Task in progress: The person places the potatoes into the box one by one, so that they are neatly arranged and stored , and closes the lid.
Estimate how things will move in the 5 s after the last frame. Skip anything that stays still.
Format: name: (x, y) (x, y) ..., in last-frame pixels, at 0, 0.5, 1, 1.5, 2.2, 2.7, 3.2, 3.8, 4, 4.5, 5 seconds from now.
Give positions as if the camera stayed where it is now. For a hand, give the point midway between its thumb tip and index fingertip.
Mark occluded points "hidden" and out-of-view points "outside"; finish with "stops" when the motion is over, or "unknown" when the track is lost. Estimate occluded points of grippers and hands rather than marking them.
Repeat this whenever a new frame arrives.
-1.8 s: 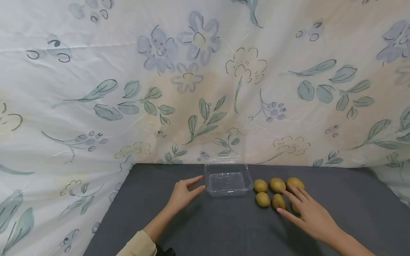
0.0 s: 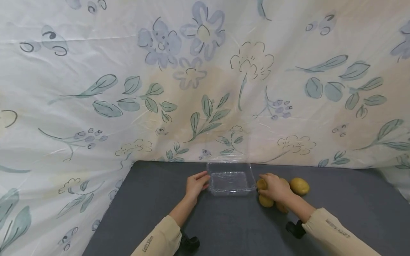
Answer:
small yellow potato: (262, 185) (261, 184) (264, 177) (265, 176) (265, 174) (241, 168) (221, 171) (215, 173) stops
right hand: (261, 186) (262, 184) (264, 177) (266, 177) (265, 174) (240, 169) (220, 172) (214, 174) (213, 173) (221, 168) (230, 176)

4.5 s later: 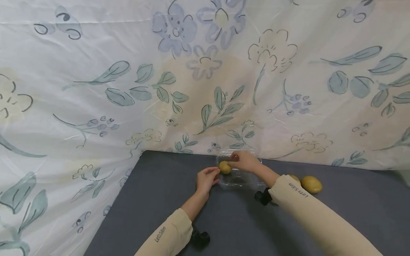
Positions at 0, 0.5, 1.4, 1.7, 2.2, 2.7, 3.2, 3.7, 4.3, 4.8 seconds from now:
oval yellow potato: (295, 180) (295, 180) (295, 180) (295, 180) (292, 184) (291, 183) (290, 183) (286, 176) (270, 164) (253, 163)
right hand: (231, 163) (241, 171) (276, 179) (283, 178) (289, 180) (289, 183) (288, 183) (284, 177) (268, 165) (252, 166)

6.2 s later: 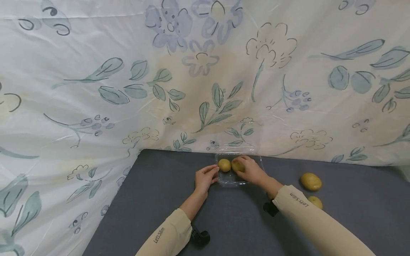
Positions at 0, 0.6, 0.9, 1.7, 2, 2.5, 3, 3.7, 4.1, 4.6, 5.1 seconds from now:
right hand: (236, 167) (238, 168) (240, 181) (254, 192) (263, 193) (282, 197) (294, 189) (308, 182) stops

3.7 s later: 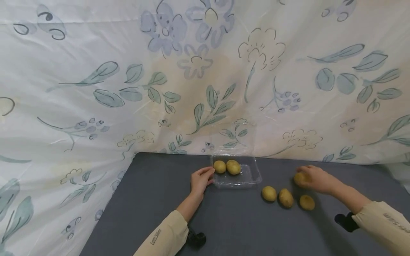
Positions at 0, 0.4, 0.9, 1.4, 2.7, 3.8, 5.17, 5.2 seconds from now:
large yellow potato: (302, 179) (301, 180) (300, 179) (300, 178) (265, 165) (243, 164) (245, 167) (245, 167)
right hand: (300, 179) (301, 182) (299, 181) (299, 182) (263, 167) (243, 165) (256, 168) (257, 170)

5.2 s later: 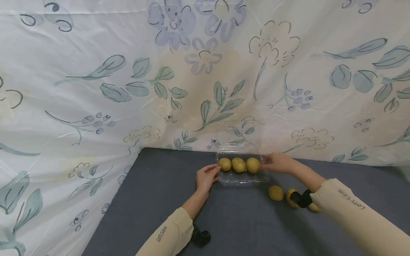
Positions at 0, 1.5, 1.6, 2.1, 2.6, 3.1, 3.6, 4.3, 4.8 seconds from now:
round yellow potato: (276, 193) (274, 194) (274, 194) (273, 193) (273, 190) (255, 183) (236, 175) (225, 175) (225, 176)
right hand: (264, 169) (272, 195) (272, 196) (272, 196) (271, 193) (253, 185) (235, 175) (224, 174) (226, 173)

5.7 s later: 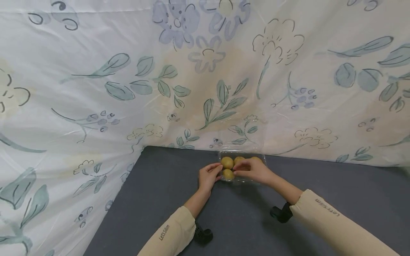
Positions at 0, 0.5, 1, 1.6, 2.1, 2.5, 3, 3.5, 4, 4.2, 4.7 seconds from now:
oblong brownish potato: (296, 197) (296, 197) (296, 197) (296, 197) (296, 197) (296, 197) (297, 197) (295, 183) (281, 173) (268, 170) (245, 165)
right hand: (236, 172) (251, 177) (278, 188) (298, 194) (293, 194) (293, 197) (294, 201) (291, 187) (276, 175) (264, 172) (243, 168)

